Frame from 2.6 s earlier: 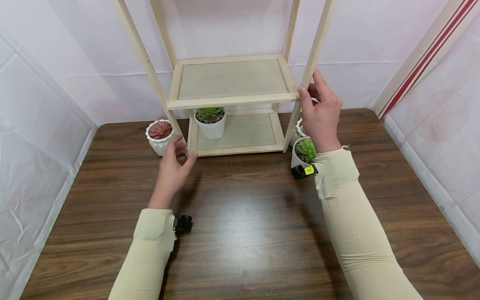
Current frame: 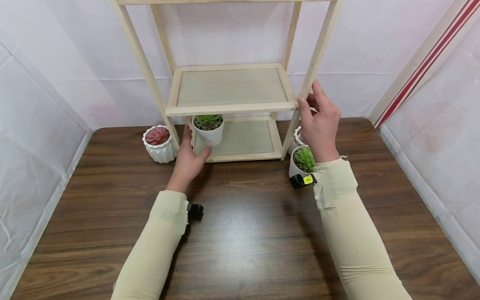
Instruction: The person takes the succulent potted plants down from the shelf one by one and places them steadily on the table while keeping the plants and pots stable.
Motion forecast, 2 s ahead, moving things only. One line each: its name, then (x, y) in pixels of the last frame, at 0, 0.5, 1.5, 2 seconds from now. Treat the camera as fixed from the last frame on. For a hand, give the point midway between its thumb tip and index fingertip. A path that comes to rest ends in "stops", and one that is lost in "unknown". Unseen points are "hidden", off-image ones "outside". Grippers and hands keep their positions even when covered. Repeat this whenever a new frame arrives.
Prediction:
left hand: (202, 135) (203, 134) (205, 128) (206, 126)

